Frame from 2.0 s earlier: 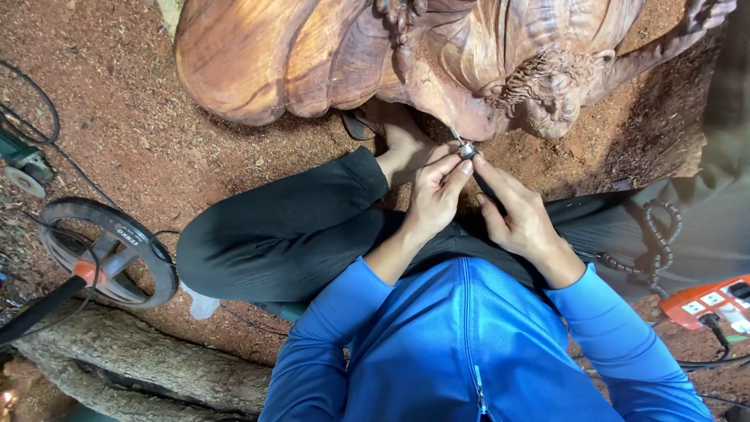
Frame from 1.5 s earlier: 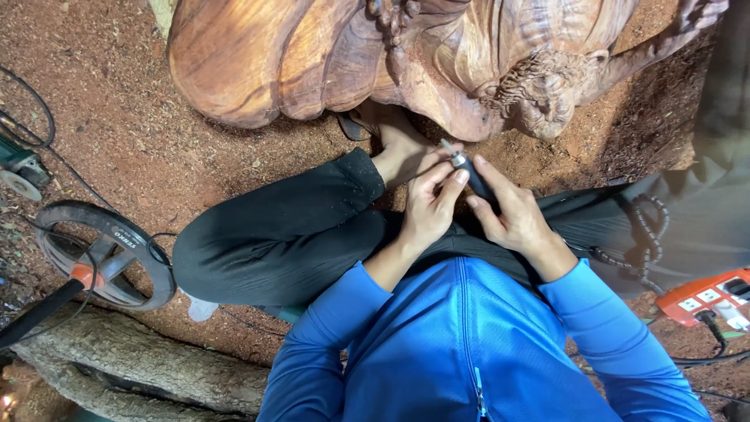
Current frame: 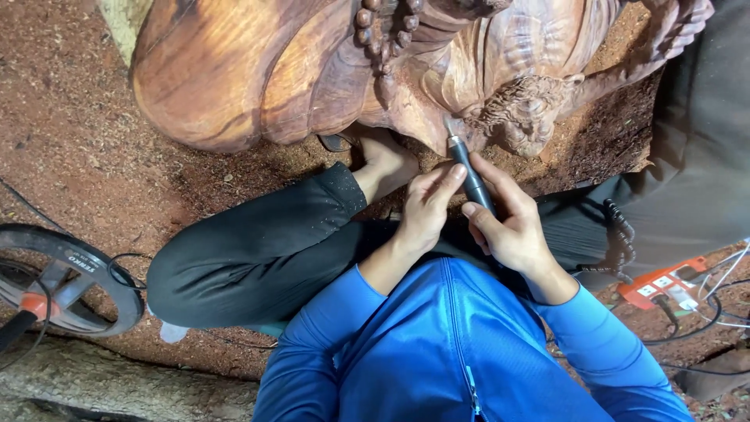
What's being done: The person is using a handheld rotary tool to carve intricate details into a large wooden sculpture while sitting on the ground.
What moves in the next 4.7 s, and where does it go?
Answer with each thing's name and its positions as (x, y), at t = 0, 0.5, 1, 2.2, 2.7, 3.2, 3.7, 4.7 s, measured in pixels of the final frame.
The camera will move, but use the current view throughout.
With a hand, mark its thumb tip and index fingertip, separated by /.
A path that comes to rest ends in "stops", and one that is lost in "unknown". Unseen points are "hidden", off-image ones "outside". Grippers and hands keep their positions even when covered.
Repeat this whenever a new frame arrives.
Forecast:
black handheld rotary tool: (471, 178) (484, 190) (484, 206) (491, 216) (492, 219) (494, 223) (490, 222) (485, 220)
left hand: (462, 169)/(477, 174) (483, 182)/(490, 195) (484, 194)/(491, 204) (485, 202)/(489, 209) (492, 204)/(493, 206) (492, 207)/(494, 206) (488, 206)/(491, 204) (484, 204)/(485, 210)
right hand: (470, 204)/(476, 153) (479, 217)/(490, 167) (473, 227)/(493, 185) (476, 235)/(502, 193) (475, 235)/(505, 196) (478, 238)/(510, 199) (475, 239)/(504, 201) (468, 236)/(498, 198)

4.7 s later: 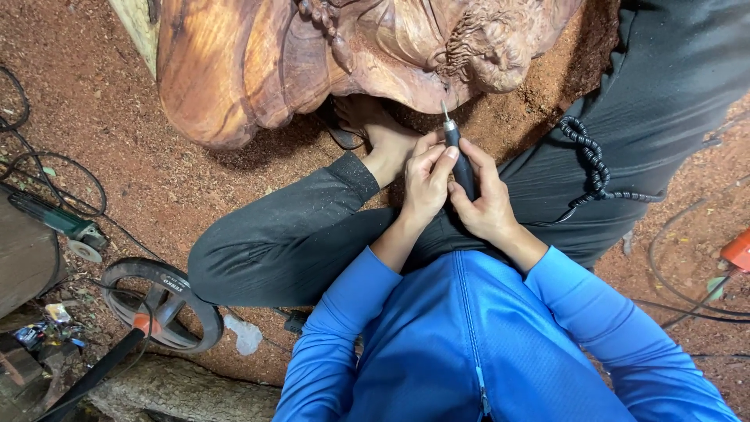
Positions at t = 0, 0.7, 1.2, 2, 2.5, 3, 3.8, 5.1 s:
black handheld rotary tool: (462, 165) (463, 155) (470, 147) (451, 128) (466, 140) (482, 134) (488, 132) (510, 150)
left hand: (456, 150)/(463, 157) (456, 145)/(465, 147) (452, 113)/(469, 106) (438, 96)/(456, 89) (453, 106)/(476, 99) (467, 99)/(492, 95) (479, 91)/(502, 92) (451, 106)/(475, 86)
right hand: (452, 185)/(462, 139) (455, 178)/(464, 130) (469, 169)/(465, 115) (451, 154)/(452, 97) (462, 167)/(467, 111) (482, 173)/(485, 107) (486, 168)/(495, 98) (518, 212)/(526, 117)

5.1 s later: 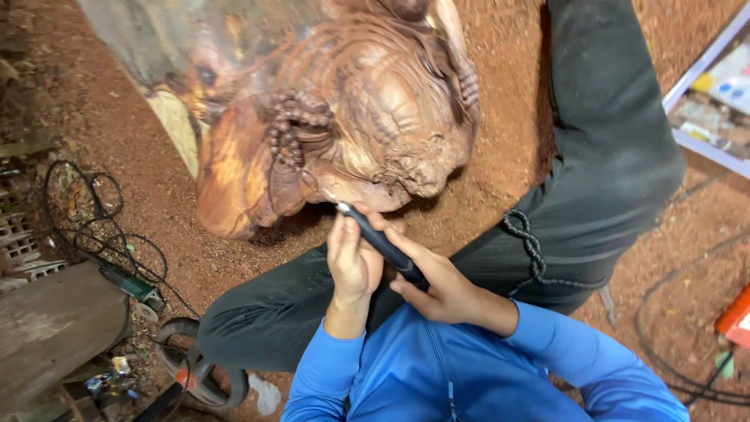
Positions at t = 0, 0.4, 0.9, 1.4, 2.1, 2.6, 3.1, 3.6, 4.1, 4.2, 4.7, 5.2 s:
black handheld rotary tool: (384, 245) (135, 370) outside outside outside (191, 145) (345, 84) (330, 82) (324, 96) (309, 103) (263, 60) (327, 109)
left hand: (349, 218)/(367, 206) (61, 353)/(54, 354) outside outside outside outside (104, 182)/(105, 178) (115, 189)/(126, 186) (81, 214)/(92, 217) (160, 228)/(178, 229) (313, 187)/(327, 186) (341, 194)/(349, 175)
right hand: (392, 284)/(384, 228) (386, 370)/(358, 327) (508, 400)/(516, 345) (626, 144)/(626, 88) (81, 271)/outside (266, 45)/(239, 10) (311, 30)/(303, 48) (305, 38)/(280, 31) (300, 62)/(277, 45) (283, 81)/(269, 61) (272, 115)/(258, 52) (346, 152)/(312, 88)

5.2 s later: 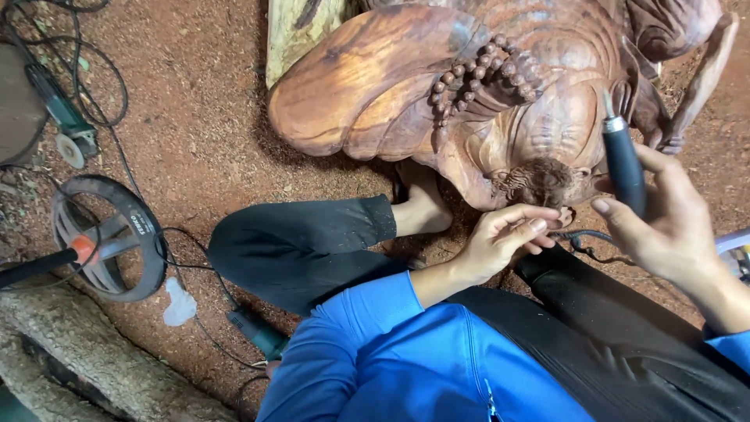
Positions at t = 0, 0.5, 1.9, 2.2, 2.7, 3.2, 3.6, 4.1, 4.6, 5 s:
black handheld rotary tool: (625, 170) (565, 172) (517, 145) (519, 147) (525, 152) (524, 153) (526, 155) (613, 156) (747, 158) outside
left hand: (539, 227)/(554, 216) (532, 171)/(551, 169) (489, 133)/(511, 127) (493, 137)/(510, 133) (496, 140)/(515, 141) (498, 143)/(515, 142) (498, 147)/(513, 146) (521, 262)/(529, 256) (540, 286)/(537, 279) (535, 299)/(525, 297)
right hand: (602, 208)/(628, 146) (566, 202)/(573, 150) (528, 178)/(516, 131) (532, 179)/(519, 132) (538, 181)/(525, 136) (540, 180)/(526, 138) (538, 182)/(525, 137) (726, 164)/(710, 182) outside outside

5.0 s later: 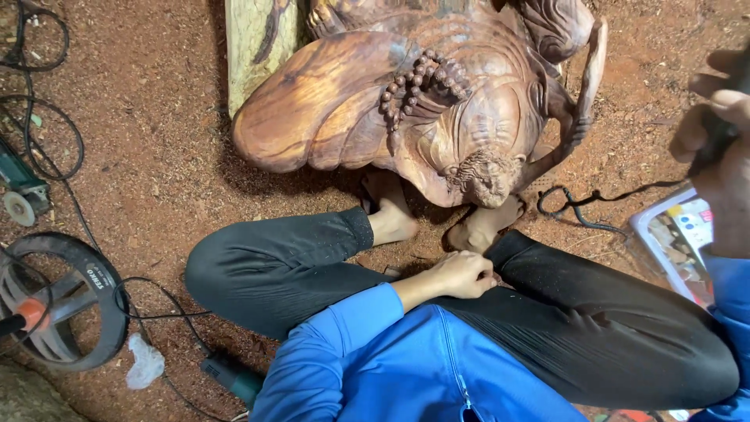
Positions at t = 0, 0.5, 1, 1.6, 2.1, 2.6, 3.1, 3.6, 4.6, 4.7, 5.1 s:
black handheld rotary tool: (727, 123) (656, 47) (559, 16) (527, 35) (520, 28) (529, 26) (522, 12) (517, 33) (511, 35) stops
left hand: (491, 280)/(483, 281) (587, 106)/(608, 102) (532, 47)/(562, 55) (514, 29)/(531, 32) (508, 20)/(526, 26) (515, 17)/(533, 26) (507, 12)/(538, 33) (507, 29)/(527, 45) (503, 27)/(530, 52) stops
right hand: (722, 96)/(720, 57) (635, 92)/outside (547, 58)/outside (515, 54)/(514, 9) (507, 41)/outside (518, 37)/outside (527, 24)/outside (517, 46)/(506, 10) (501, 46)/(496, 9) (493, 42)/(487, 0) (490, 41)/(487, 0)

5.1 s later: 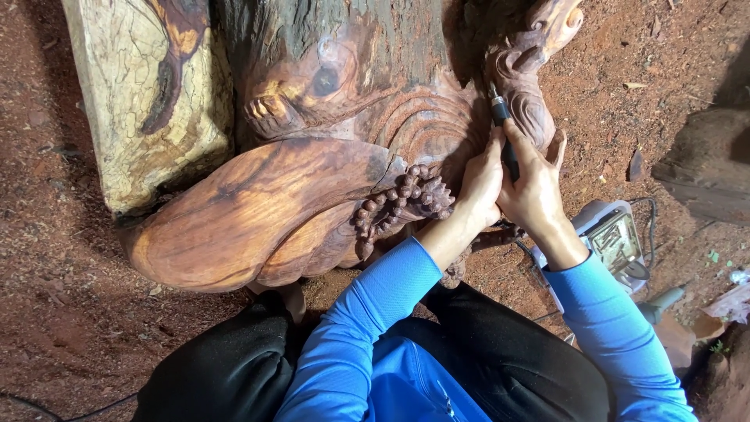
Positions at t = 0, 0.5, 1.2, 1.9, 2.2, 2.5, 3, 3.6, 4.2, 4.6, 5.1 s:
left hand: (497, 127)/(511, 148) (501, 126)/(519, 145) (501, 131)/(519, 153) (506, 132)/(518, 150) (507, 131)/(516, 147) (509, 132)/(517, 148) (503, 132)/(512, 151) (508, 130)/(516, 153) (509, 132)/(517, 154) (507, 135)/(517, 155) (509, 137)/(522, 158)
right hand: (497, 163)/(503, 114) (503, 163)/(510, 118) (507, 166)/(512, 122) (507, 169)/(514, 126) (506, 168)/(514, 126) (506, 169)/(515, 128) (505, 170)/(512, 129) (505, 166)/(516, 123) (507, 167)/(518, 126) stops

